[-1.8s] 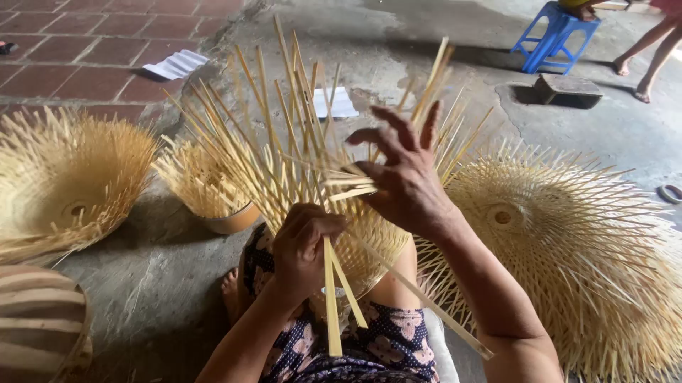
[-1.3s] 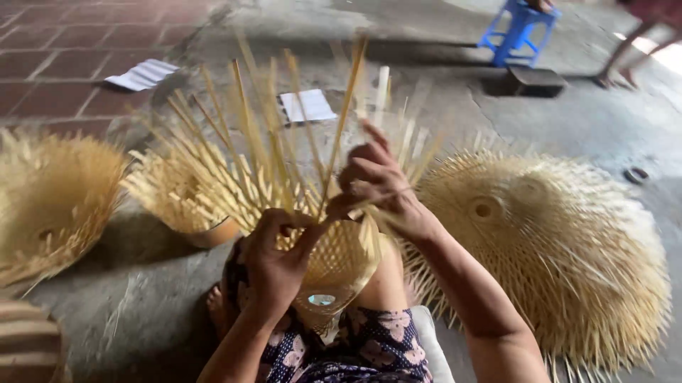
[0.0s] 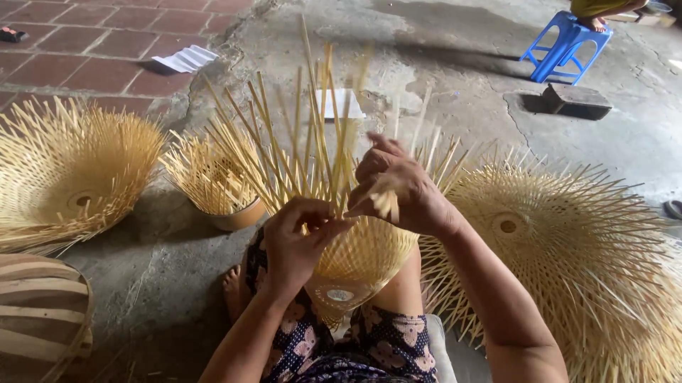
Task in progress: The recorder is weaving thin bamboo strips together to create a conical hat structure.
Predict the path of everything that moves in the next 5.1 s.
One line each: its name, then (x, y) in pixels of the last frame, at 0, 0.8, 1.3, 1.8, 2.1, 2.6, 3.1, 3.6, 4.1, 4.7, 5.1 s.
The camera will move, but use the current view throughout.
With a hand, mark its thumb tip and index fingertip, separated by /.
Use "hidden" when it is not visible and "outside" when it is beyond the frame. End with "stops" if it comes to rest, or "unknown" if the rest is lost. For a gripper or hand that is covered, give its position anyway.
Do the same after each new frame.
partly woven bamboo cone with long loose strips: (354, 236) (350, 207) (350, 216) (343, 219) (342, 219) (350, 226) (354, 224) (352, 226) (356, 231) (362, 246) (345, 240)
left hand: (347, 226)/(337, 218) (317, 181)/(308, 170) (331, 203)/(312, 166) (326, 199)/(308, 157) (325, 201)/(313, 159) (345, 209)/(325, 168) (335, 205)/(325, 204) (345, 215)/(329, 168) (347, 225)/(343, 205) (370, 232)/(368, 218) (365, 232)/(364, 229)
right hand: (346, 218)/(352, 204) (429, 180)/(432, 179) (383, 174)/(384, 163) (385, 176)/(385, 166) (384, 179)/(387, 177) (379, 180)/(383, 177) (383, 175)/(390, 176) (381, 181)/(385, 177) (377, 178)/(384, 173) (391, 191)/(385, 175) (374, 196)/(375, 174)

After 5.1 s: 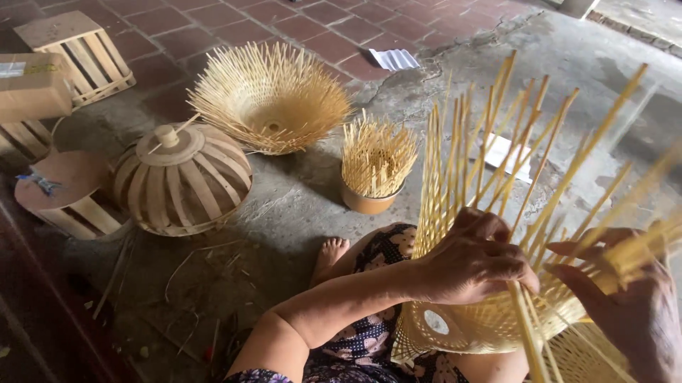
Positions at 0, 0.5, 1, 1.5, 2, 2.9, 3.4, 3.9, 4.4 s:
partly woven bamboo cone with long loose strips: (496, 287) (500, 288) (528, 295) (540, 294) (525, 289) (528, 296) (525, 293) (512, 286) (510, 278)
left hand: (522, 293)/(530, 289) (527, 287)/(527, 264) (515, 282)/(535, 283) (526, 277)/(518, 276) (536, 279)/(538, 258) (532, 276)/(538, 262) (532, 276)/(532, 243) (526, 257)/(523, 246) (521, 239)/(507, 227)
right hand: (554, 267)/(569, 248) (536, 276)/(576, 265) (552, 261)/(563, 238) (560, 273)/(576, 241) (550, 260)/(576, 239) (542, 259)/(568, 250) (553, 258)/(573, 219) (557, 250)/(564, 225) (547, 262)/(556, 245)

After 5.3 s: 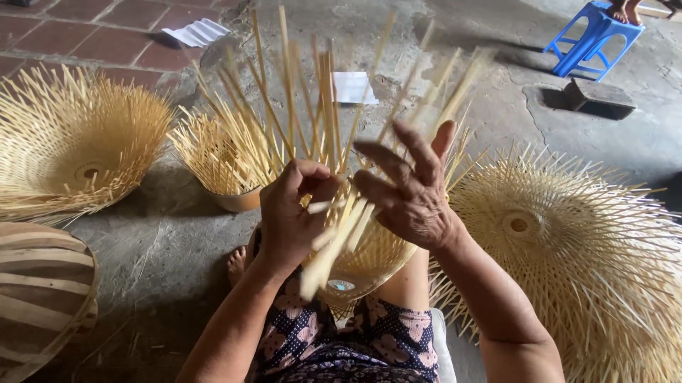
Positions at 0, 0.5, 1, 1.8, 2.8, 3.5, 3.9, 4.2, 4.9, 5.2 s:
partly woven bamboo cone with long loose strips: (357, 234) (363, 207) (363, 207) (367, 213) (381, 219) (373, 221) (373, 222) (372, 222) (370, 220) (360, 225)
left hand: (335, 181)/(327, 178) (336, 159)/(331, 151) (341, 165)/(344, 126) (359, 179)/(352, 175) (379, 203)/(376, 196) (380, 190)/(375, 182) (378, 185)/(364, 173) (372, 187)/(357, 189) (365, 190)/(354, 192) (347, 169)/(349, 168)
right hand: (360, 175)/(362, 180) (426, 156)/(428, 164) (429, 170)/(428, 158) (414, 162)/(409, 155) (400, 169)/(401, 154) (403, 173)/(403, 173) (382, 172)/(390, 166) (386, 159)/(390, 134) (364, 171)/(367, 131) (354, 172)/(361, 167)

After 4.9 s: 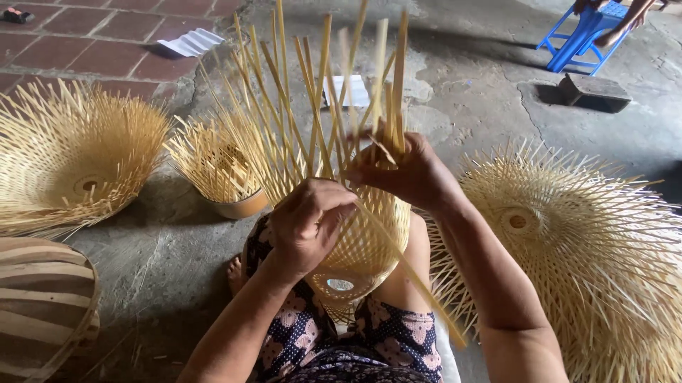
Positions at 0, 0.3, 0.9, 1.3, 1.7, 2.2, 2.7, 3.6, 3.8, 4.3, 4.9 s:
partly woven bamboo cone with long loose strips: (360, 226) (350, 230) (353, 222) (355, 220) (358, 219) (359, 223) (362, 226) (362, 223) (350, 224) (343, 233) (344, 234)
left hand: (353, 196)/(342, 198) (335, 176)/(337, 175) (344, 187)/(334, 177) (339, 199)/(326, 155) (343, 188)/(326, 179) (350, 207)/(341, 183) (355, 203)/(360, 200) (349, 207)/(356, 200) (359, 197)/(350, 187) (359, 208)/(354, 201) (354, 211)/(358, 199)
right hand: (352, 177)/(353, 138) (342, 179)/(347, 173) (409, 173)/(411, 171) (386, 173)/(384, 174) (379, 169)/(374, 163) (371, 178)/(368, 172) (373, 167)/(372, 163) (368, 192)/(373, 188) (370, 196)/(368, 182) (366, 185)/(368, 181) (361, 184)/(360, 184)

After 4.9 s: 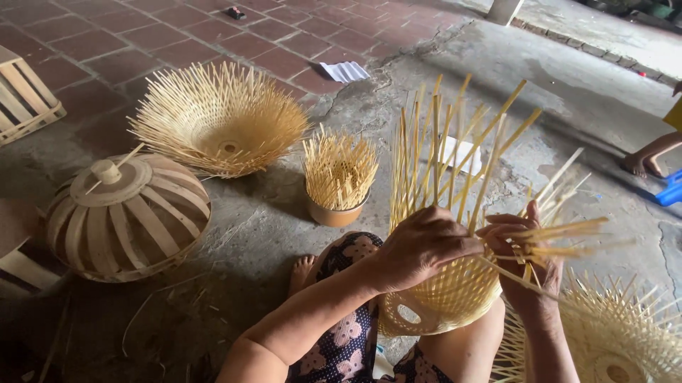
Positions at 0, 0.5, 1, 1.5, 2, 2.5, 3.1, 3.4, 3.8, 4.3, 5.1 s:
partly woven bamboo cone with long loose strips: (448, 274) (440, 271) (454, 275) (462, 282) (450, 279) (447, 272) (454, 263) (462, 270) (452, 268) (450, 270) (452, 275)
left hand: (467, 258)/(482, 249) (461, 257)/(460, 251) (471, 250)/(470, 242) (459, 253)/(459, 257) (459, 240)/(450, 236) (450, 242)/(450, 239) (443, 223)/(442, 198) (453, 244)/(453, 234) (446, 240)/(441, 200) (434, 245)/(428, 231) (453, 249)/(460, 204)
right hand: (483, 237)/(482, 236) (484, 245)/(495, 218) (472, 252)/(485, 247) (476, 233)/(484, 221) (492, 237)/(479, 230) (467, 235)/(467, 229) (499, 247)/(499, 244) (522, 253)/(526, 254) (492, 231)/(493, 238) (487, 233)/(488, 236) (481, 235)/(479, 233)

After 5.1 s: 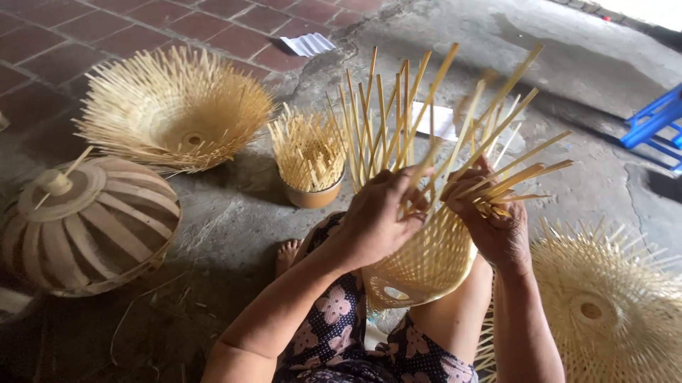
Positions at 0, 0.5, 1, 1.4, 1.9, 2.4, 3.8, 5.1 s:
left hand: (426, 217)/(427, 171) (429, 231)/(420, 230) (427, 218)/(425, 207) (416, 226)/(417, 236) (414, 215)/(410, 210) (417, 209)/(411, 202) (423, 220)/(421, 198) (423, 213)/(412, 208)
right hand: (451, 200)/(449, 198) (441, 199)/(448, 190) (438, 222)/(446, 219) (434, 203)/(440, 173) (449, 209)/(444, 187) (428, 214)/(431, 210) (456, 203)/(458, 205) (436, 202)/(442, 195)

